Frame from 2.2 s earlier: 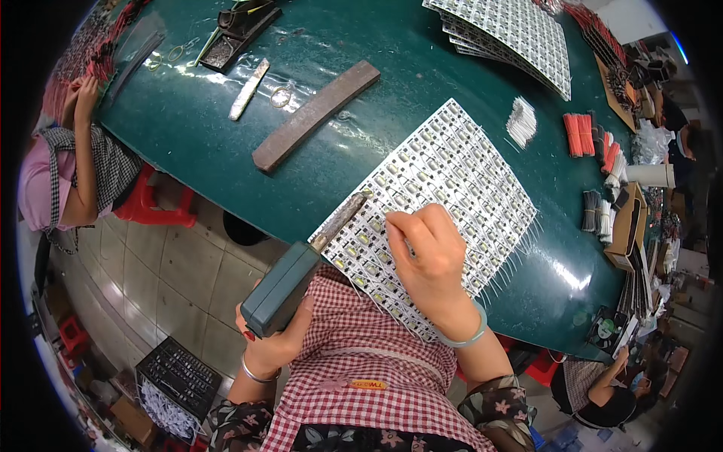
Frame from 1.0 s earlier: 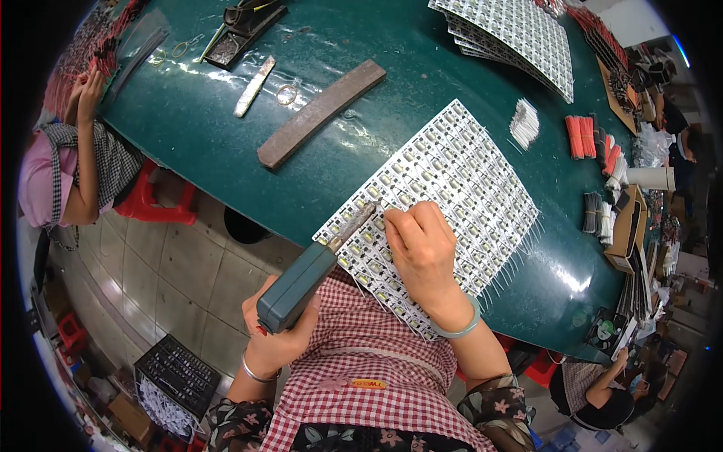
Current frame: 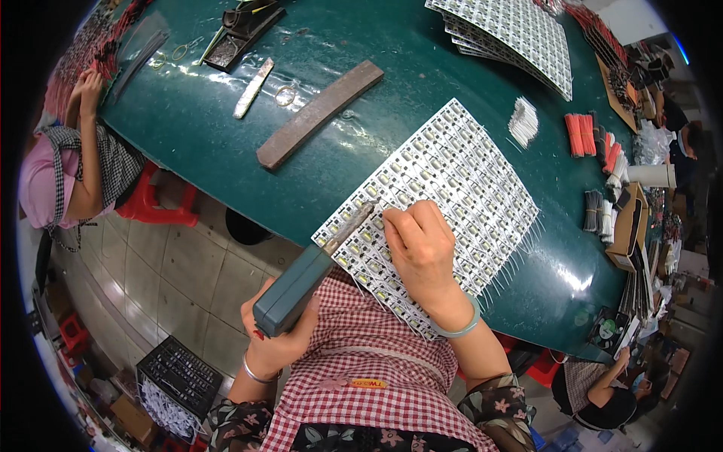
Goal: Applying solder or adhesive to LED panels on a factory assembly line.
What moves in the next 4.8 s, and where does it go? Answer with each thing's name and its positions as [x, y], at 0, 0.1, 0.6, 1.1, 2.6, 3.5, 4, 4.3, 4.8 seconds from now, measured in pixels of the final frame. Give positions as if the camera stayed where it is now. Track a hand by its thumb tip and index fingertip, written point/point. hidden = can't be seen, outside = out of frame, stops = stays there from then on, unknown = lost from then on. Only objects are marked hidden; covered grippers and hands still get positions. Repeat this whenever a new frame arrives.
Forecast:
teal soldering gun: [302, 280] [291, 284] [302, 280] [298, 280] [264, 264] [279, 276] [290, 290] [298, 292] [303, 292]
left hand: [313, 304]/[306, 289] [308, 305]/[301, 291] [313, 300]/[306, 287] [310, 303]/[304, 288] [289, 287]/[277, 265] [304, 299]/[293, 285] [310, 312]/[302, 296] stops
right hand: [391, 220]/[391, 217] [389, 220]/[389, 215] [390, 220]/[391, 217] [388, 218]/[389, 213] [516, 143]/[522, 141] [528, 149]/[530, 147] [391, 225]/[387, 215] stops

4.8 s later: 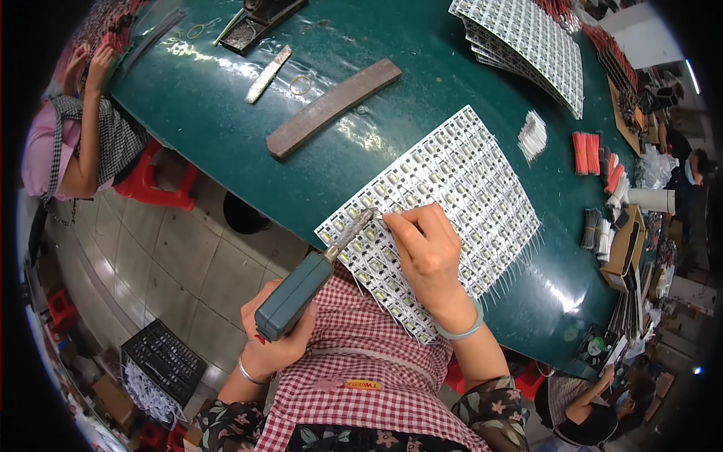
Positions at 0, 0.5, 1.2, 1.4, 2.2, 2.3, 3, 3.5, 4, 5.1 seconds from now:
teal soldering gun: [302, 287] [288, 292] [290, 290] [292, 290] [286, 294] [285, 295] [294, 288] [286, 292] [283, 293] [293, 299]
left hand: [312, 309]/[305, 294] [304, 313]/[296, 297] [304, 313]/[297, 295] [305, 312]/[299, 294] [302, 314]/[295, 299] [299, 316]/[292, 301] [306, 310]/[300, 298] [301, 312]/[294, 296] [298, 314]/[290, 297] [303, 319]/[296, 307]
right hand: [399, 231]/[391, 215] [399, 232]/[391, 216] [383, 238]/[382, 228] [385, 234]/[382, 226] [383, 238]/[381, 224] [383, 238]/[380, 224] [382, 236]/[381, 225] [382, 236]/[381, 225] [388, 250]/[389, 241] [387, 238]/[378, 228]

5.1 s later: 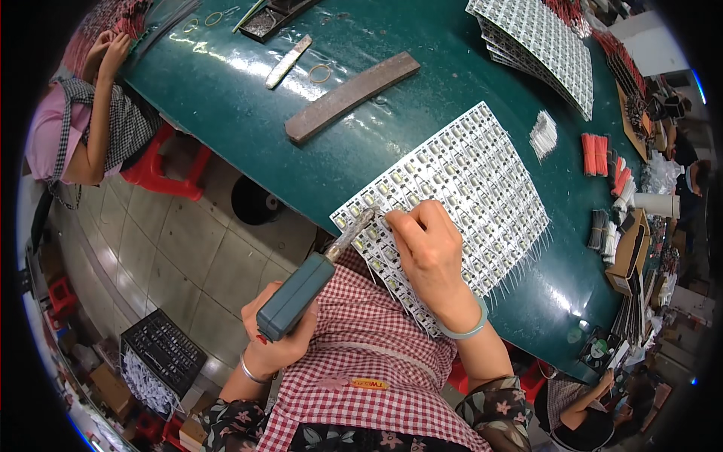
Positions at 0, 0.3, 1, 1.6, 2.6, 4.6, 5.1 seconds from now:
teal soldering gun: [303, 287] [293, 291] [292, 288] [300, 289] [301, 287] [287, 287] [228, 108]
left hand: [312, 308]/[306, 295] [307, 311]/[301, 292] [306, 309]/[298, 292] [310, 310]/[304, 294] [312, 308]/[305, 295] [302, 307]/[294, 288] [262, 142]/[250, 122]
right hand: [400, 228]/[393, 217] [400, 227]/[393, 218] [386, 231]/[385, 224] [386, 230]/[383, 224] [384, 232]/[383, 223] stops

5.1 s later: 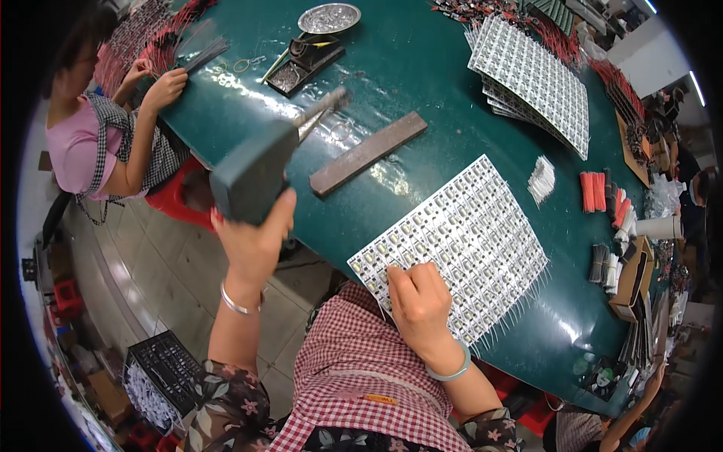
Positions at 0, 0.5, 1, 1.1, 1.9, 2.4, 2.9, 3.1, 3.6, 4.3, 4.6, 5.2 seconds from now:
teal soldering gun: [262, 162] [293, 20] [283, 263] [285, 300] [307, 319] [299, 322] [298, 324] [299, 327] stops
left hand: [292, 194]/[282, 176] [305, 39]/[298, 42] [296, 279]/[291, 256] [299, 315]/[293, 294] [316, 336]/[312, 323] [311, 340]/[306, 325] [310, 343]/[306, 328] stops

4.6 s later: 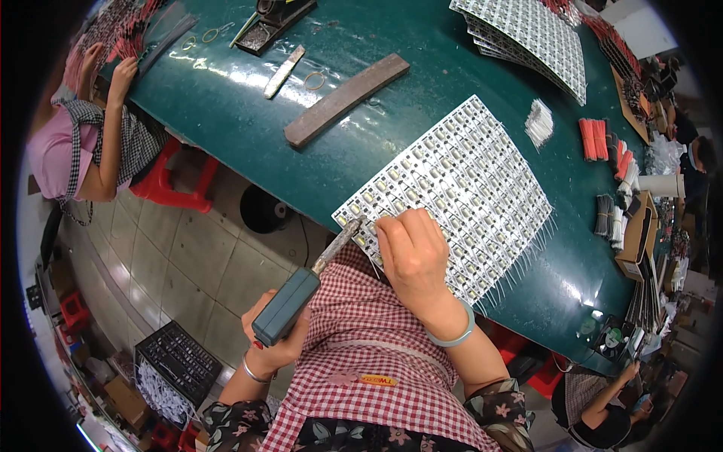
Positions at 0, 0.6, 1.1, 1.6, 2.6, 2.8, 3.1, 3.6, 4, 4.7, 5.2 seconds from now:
teal soldering gun: [293, 298] [291, 300] [285, 304] [281, 303] [273, 300] [279, 297] [285, 302] [288, 301] [295, 300] [288, 303] [284, 309]
right hand: [383, 228]/[383, 226] [383, 229]/[383, 224] [383, 228]/[383, 227] [410, 235]/[413, 231] [541, 147]/[544, 147] [473, 196]/[477, 191] [383, 240]/[387, 237] [375, 241]/[377, 238] [375, 241]/[377, 237] [375, 241]/[377, 237] [379, 244]/[381, 241]

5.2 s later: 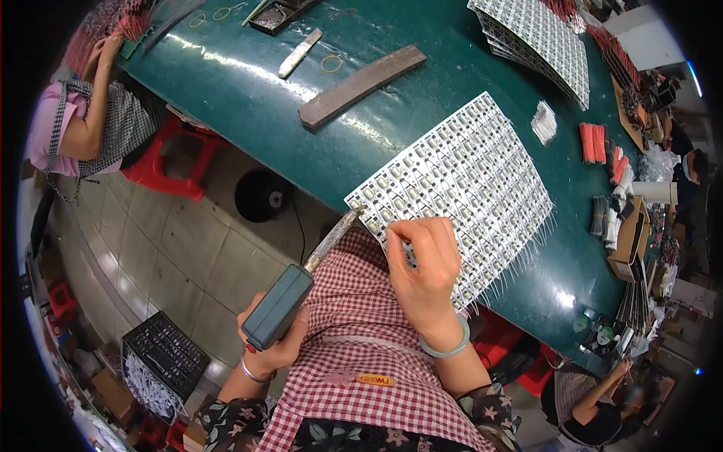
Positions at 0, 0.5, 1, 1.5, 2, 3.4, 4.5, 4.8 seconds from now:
left hand: [301, 315]/[295, 301] [303, 315]/[298, 300] [306, 313]/[300, 302] [299, 318]/[292, 303] [294, 310]/[288, 288] [298, 318]/[288, 300] [306, 313]/[299, 302] [304, 315]/[299, 305]
right hand: [390, 232]/[394, 228] [379, 224]/[383, 220] [380, 223]/[384, 219] [379, 224]/[382, 220] [542, 142]/[544, 142] [368, 232]/[372, 230] stops

